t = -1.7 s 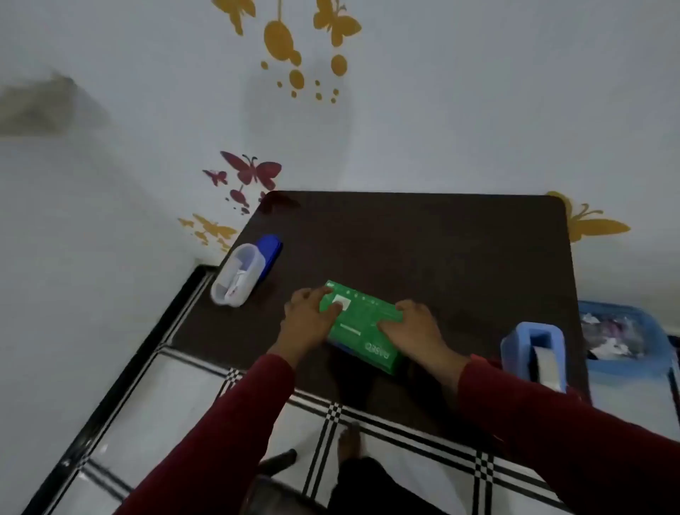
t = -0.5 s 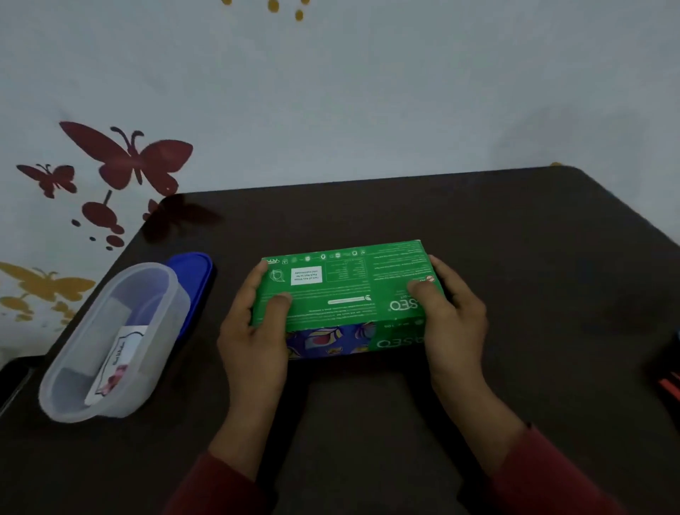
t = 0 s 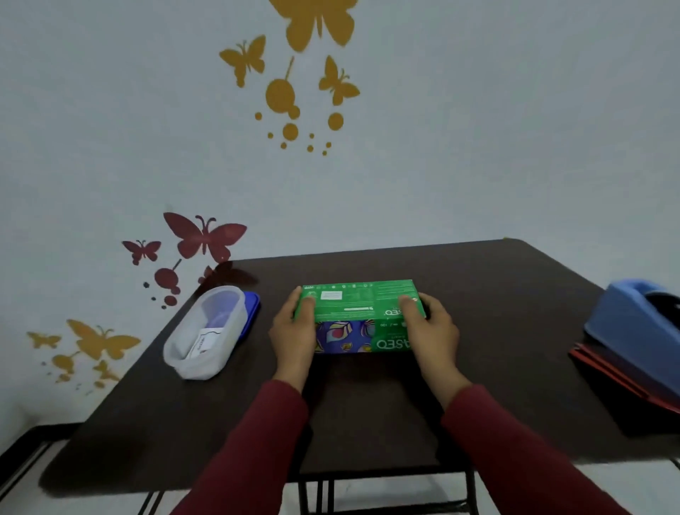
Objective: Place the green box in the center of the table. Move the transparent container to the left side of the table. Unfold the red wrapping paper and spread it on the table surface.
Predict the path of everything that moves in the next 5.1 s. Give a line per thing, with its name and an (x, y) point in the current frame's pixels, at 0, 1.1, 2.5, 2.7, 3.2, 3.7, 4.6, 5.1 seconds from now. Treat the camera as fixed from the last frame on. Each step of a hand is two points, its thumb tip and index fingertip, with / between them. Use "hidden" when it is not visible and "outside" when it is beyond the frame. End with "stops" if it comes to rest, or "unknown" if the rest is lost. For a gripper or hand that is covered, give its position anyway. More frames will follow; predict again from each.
green tissue box: (359, 314) (335, 318) (335, 318) (335, 318) (270, 350) (129, 397) (143, 369) (143, 369)
transparent plastic container: (206, 332) (208, 333) (223, 284) stops
blue container lid: (248, 309) (247, 304) (250, 275) stops
red foil wrapping paper: (622, 377) (622, 377) (622, 377) (622, 377) (622, 377) (622, 377) (622, 377) (646, 394)
blue tape dispenser: (637, 329) (637, 329) (637, 329) (637, 329) (637, 329) (637, 329) (637, 329) (667, 353)
left hand: (310, 295)/(304, 287) (196, 291)/(197, 305) (233, 250)/(242, 247) (313, 270)/(318, 267) (269, 314)/(248, 341) (134, 347)/(102, 373) (470, 313)/(474, 321) (624, 357)/(608, 356)
right hand: (407, 296)/(410, 294) (231, 314)/(243, 323) (247, 266)/(252, 285) (311, 291)/(329, 309) (317, 328)/(313, 308) (192, 353)/(196, 353) (487, 310)/(494, 293) outside/(661, 309)

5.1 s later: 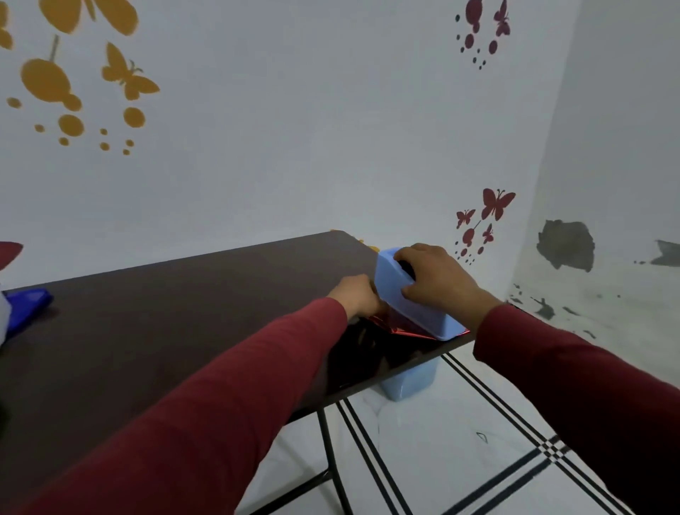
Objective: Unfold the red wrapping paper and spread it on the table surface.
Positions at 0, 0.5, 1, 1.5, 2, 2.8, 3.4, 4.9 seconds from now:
red foil wrapping paper: (409, 330) (411, 330) (321, 290) (199, 269) (145, 274) (161, 257) (154, 332) (150, 362)
blue tape dispenser: (414, 297) (419, 297) (368, 281) (287, 313) (269, 303) stops
left hand: (387, 306)/(378, 308) (383, 307)/(379, 305) (288, 254)/(288, 257) (135, 202)/(140, 206) (112, 204)/(117, 195) (68, 308)/(96, 289) (93, 321)/(89, 331) (121, 338)/(131, 351)
right hand: (412, 291)/(401, 266) (406, 298)/(402, 250) (357, 275)/(361, 228) (274, 306)/(281, 269) (168, 231)/(161, 171) (219, 281)/(199, 269) (189, 323)/(198, 329) (174, 388)/(195, 372)

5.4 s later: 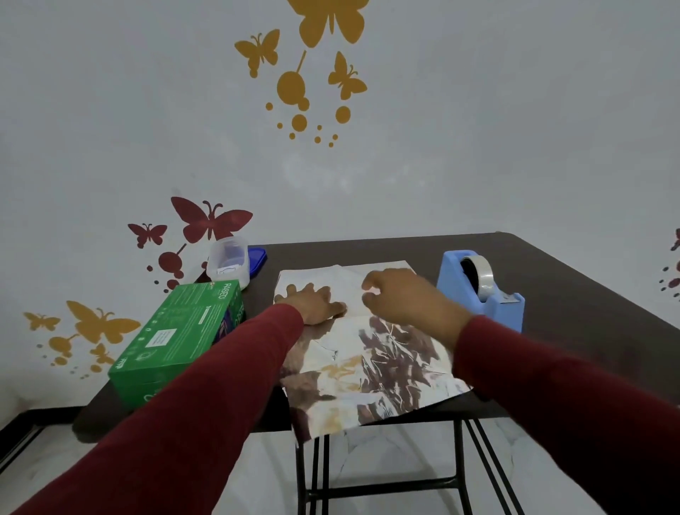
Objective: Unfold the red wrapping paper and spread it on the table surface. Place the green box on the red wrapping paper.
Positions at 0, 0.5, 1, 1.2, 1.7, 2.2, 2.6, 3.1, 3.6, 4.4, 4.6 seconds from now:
green tissue box: (178, 334) (178, 334) (178, 334) (178, 334) (178, 334) (178, 334) (189, 350) (263, 277) (348, 272) (360, 289) (356, 292)
red foil wrapping paper: (361, 345) (358, 345) (354, 336) (351, 330) (348, 325) (355, 334) stops
left hand: (340, 310)/(324, 306) (339, 293)/(325, 277) (338, 288)/(330, 284) (334, 282)/(328, 266) (325, 292)/(316, 277) (322, 286)/(312, 273) (237, 310)/(204, 283) (277, 293)/(269, 222) (323, 261)/(299, 254) (334, 274)/(309, 265) (335, 277)/(304, 266)
right hand: (370, 293)/(367, 293) (346, 333)/(362, 316) (361, 300)/(368, 289) (356, 294)/(366, 284) (349, 300)/(362, 290) (346, 295)/(355, 281) (275, 297)/(275, 302) (297, 245)/(301, 254) (393, 250)/(400, 268) (398, 267)/(405, 284) (397, 272)/(402, 288)

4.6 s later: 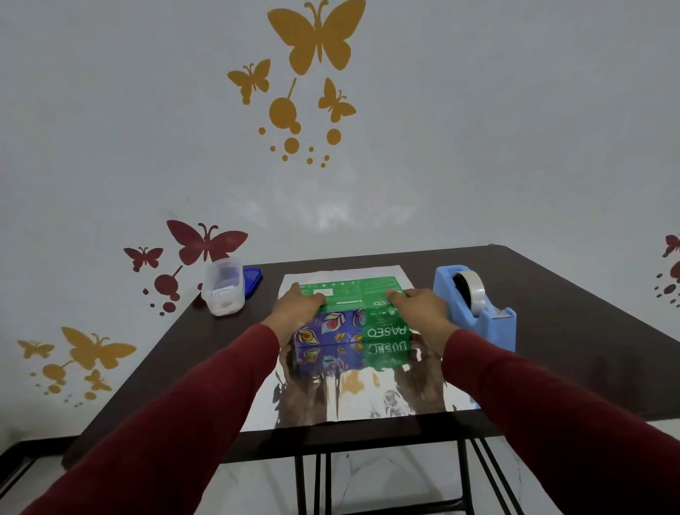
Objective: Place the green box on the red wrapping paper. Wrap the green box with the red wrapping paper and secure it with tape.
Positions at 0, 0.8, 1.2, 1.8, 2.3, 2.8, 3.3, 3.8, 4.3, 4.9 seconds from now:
red foil wrapping paper: (356, 359) (352, 372) (353, 375) (346, 348) (355, 350) (350, 351) (366, 312) stops
left hand: (328, 296)/(298, 286) (323, 266)/(320, 265) (320, 277)/(319, 273) (323, 254)/(314, 252) (322, 311)/(323, 304) (290, 347)/(302, 328) (371, 300)/(352, 317) (484, 340)/(474, 267) (476, 348)/(483, 270) (464, 350)/(488, 290)
right hand: (390, 289)/(396, 305) (369, 269)/(364, 261) (366, 283)/(363, 266) (379, 238)/(370, 244) (389, 297)/(380, 296) (402, 333)/(393, 327) (421, 308)/(406, 307) (479, 306)/(481, 317) (484, 305)/(482, 311) (499, 327)/(497, 326)

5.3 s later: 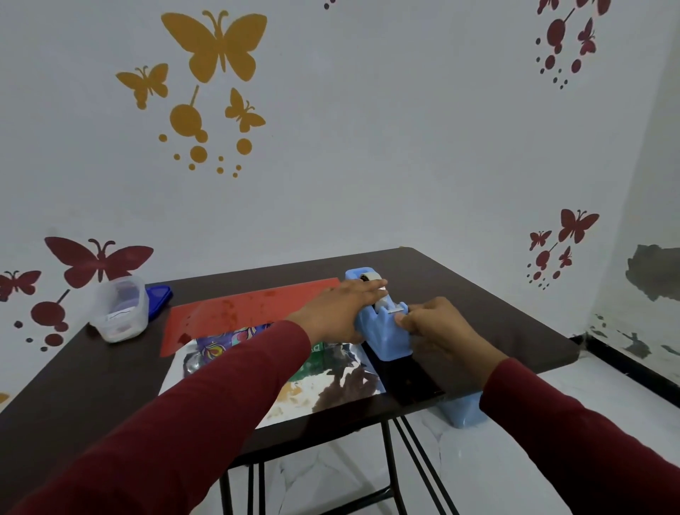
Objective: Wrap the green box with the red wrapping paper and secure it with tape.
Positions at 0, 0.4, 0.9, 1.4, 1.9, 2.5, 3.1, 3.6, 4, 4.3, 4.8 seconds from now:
red foil wrapping paper: (260, 319) (260, 319) (260, 319) (260, 319) (265, 353) (261, 348) (262, 326) (274, 327) (279, 325) (288, 321) (286, 318)
piece of clear tape: (396, 314) (397, 306) (392, 283) (329, 271) (299, 280) (282, 250) (289, 277) (298, 278) (311, 292) (315, 302) (300, 322)
left hand: (363, 330)/(386, 291) (383, 303)/(394, 285) (382, 276)/(385, 265) (316, 265)/(317, 248) (242, 325)/(253, 323) (253, 322)/(263, 317) (232, 360)/(251, 336) (289, 311)/(290, 310) (288, 318)/(289, 311) stops
right hand: (400, 322)/(403, 332) (410, 308)/(404, 313) (409, 277)/(399, 273) (341, 278)/(347, 256) (306, 288)/(317, 270) (286, 327)/(287, 242) (315, 322)/(299, 273) (315, 322)/(309, 275) (304, 325)/(322, 276) (305, 319)/(326, 291) (302, 323)/(324, 311)

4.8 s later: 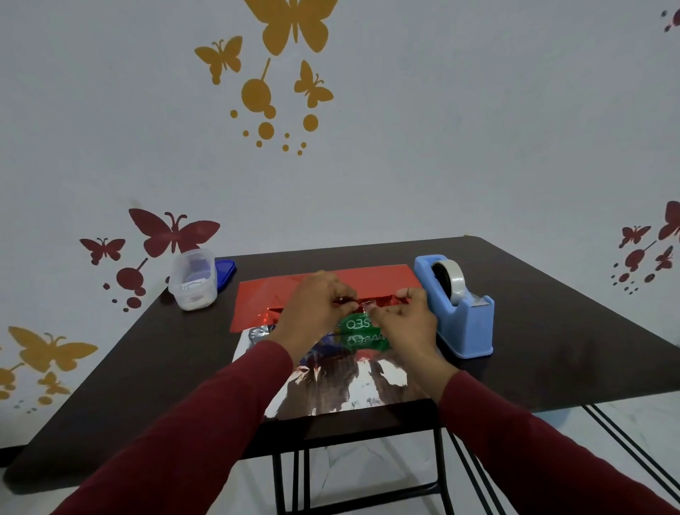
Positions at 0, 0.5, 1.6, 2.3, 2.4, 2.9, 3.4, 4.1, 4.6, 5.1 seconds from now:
red foil wrapping paper: (356, 303) (358, 302) (329, 308) stops
piece of clear tape: hidden hidden hidden hidden hidden hidden (488, 310) (386, 280) (337, 302) (329, 312)
left hand: (357, 301)/(356, 293) (357, 302)/(357, 295) (424, 311)/(430, 279) (435, 311)/(458, 265) (435, 312)/(459, 268) (437, 317)/(463, 286) (449, 304)/(468, 284) (386, 279)/(391, 270) (329, 284)/(329, 274) (313, 308)/(318, 298)
right hand: (371, 309)/(395, 298) (373, 308)/(402, 303) (485, 280)/(497, 295) (465, 290)/(463, 298) (469, 282)/(464, 289) (478, 312)/(472, 311) (485, 320)/(489, 338) (392, 288)/(385, 285) (338, 309)/(339, 316) (328, 320)/(329, 329)

